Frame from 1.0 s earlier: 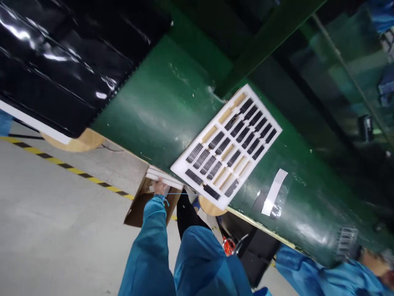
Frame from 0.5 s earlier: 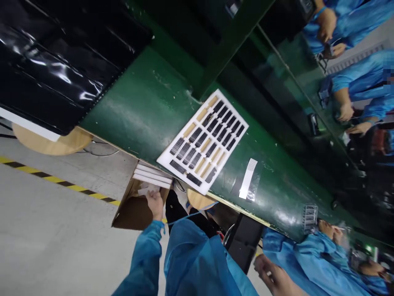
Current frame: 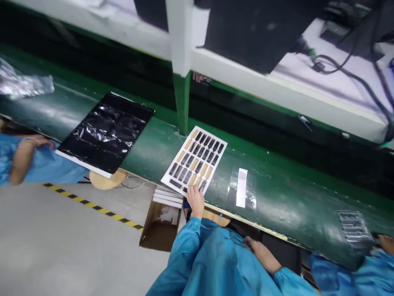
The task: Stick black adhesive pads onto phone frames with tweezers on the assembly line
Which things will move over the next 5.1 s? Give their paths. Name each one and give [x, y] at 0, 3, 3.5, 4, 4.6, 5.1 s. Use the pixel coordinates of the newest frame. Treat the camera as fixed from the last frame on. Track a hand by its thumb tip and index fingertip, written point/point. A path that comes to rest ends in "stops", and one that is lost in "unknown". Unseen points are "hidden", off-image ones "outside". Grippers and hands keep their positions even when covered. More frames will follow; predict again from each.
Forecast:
small clear zip bag: hidden [389, 115] [357, 108] [331, 144] [240, 215] [232, 216]
left hand: [200, 190]/[197, 188] [194, 146]/[191, 144] unknown

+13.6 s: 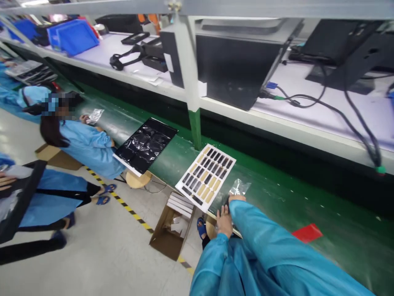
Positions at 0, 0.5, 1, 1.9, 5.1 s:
small clear zip bag: hidden [221, 214] [231, 231] [228, 236] [256, 211]
black adhesive pad sheet with white strip in clear sleeve: hidden hidden [237, 205] [248, 216] [257, 198]
left hand: [235, 216]/[232, 210] [235, 211]/[233, 209] [225, 218]/[223, 219] [229, 216]/[229, 222] [254, 195]/[251, 196]

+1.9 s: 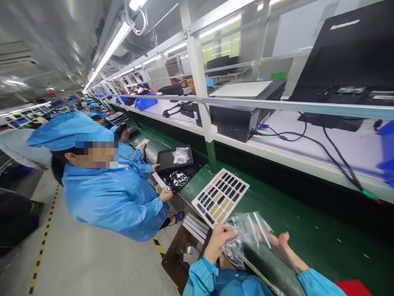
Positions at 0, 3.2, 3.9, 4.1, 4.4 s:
small clear zip bag: [233, 246] [267, 235] [280, 251] stops
black adhesive pad sheet with white strip in clear sleeve: [252, 230] [270, 222] [278, 227] [276, 227] [270, 236]
left hand: [236, 228]/[236, 234] [265, 218]/[263, 220] [275, 233]/[275, 236] [278, 233]/[276, 236] [283, 240]/[278, 244]
right hand: [266, 231]/[248, 221] [293, 224]/[282, 223] [305, 226]/[295, 228] [315, 230]/[294, 229] [285, 253]/[276, 250]

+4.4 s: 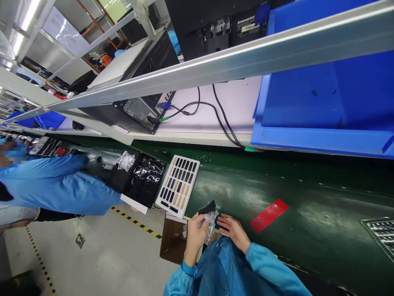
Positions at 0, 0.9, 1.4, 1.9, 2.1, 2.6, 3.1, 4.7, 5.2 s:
small clear zip bag: [209, 225] [199, 254] [196, 245] [193, 246] [182, 235] [191, 240] [188, 236] [191, 219] [198, 219]
black adhesive pad sheet with white strip in clear sleeve: [209, 211] [197, 220] [192, 216] [207, 211] [235, 263] [209, 284] [198, 281] [189, 220] [195, 218]
left hand: [211, 217]/[209, 221] [194, 234]/[198, 233] [191, 229]/[196, 230] [187, 229]/[192, 221] [173, 221]/[180, 216] [179, 225]/[183, 213] [181, 257]/[191, 216] [196, 231]/[197, 227] [202, 223]/[202, 220]
right hand: [226, 216]/[223, 214] [210, 214]/[206, 211] [211, 219]/[207, 219] [220, 206]/[223, 205] [227, 228]/[227, 223] [207, 254]/[203, 244] [196, 253]/[191, 244] [194, 237]/[198, 241] [219, 221]/[222, 230]

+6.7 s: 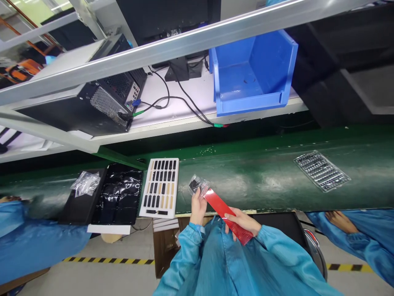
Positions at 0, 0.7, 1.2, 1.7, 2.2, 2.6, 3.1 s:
small clear zip bag: [199, 186] [202, 185] [202, 186] [200, 187] [204, 189] stops
red film strip: [227, 216] [226, 211] [225, 212] [225, 209] [226, 218] [214, 205] [205, 198]
left hand: [199, 187]/[203, 186] [202, 188]/[204, 186] [202, 189]/[204, 188] [204, 191]/[206, 189] [206, 193]/[208, 191] [210, 195]/[212, 195] [208, 195]/[210, 195]
right hand: [223, 213]/[221, 214] [223, 209]/[219, 208] [221, 209]/[219, 209] [221, 206]/[220, 209] [218, 210]/[218, 213] [213, 204]/[212, 208] [210, 200]/[210, 204]

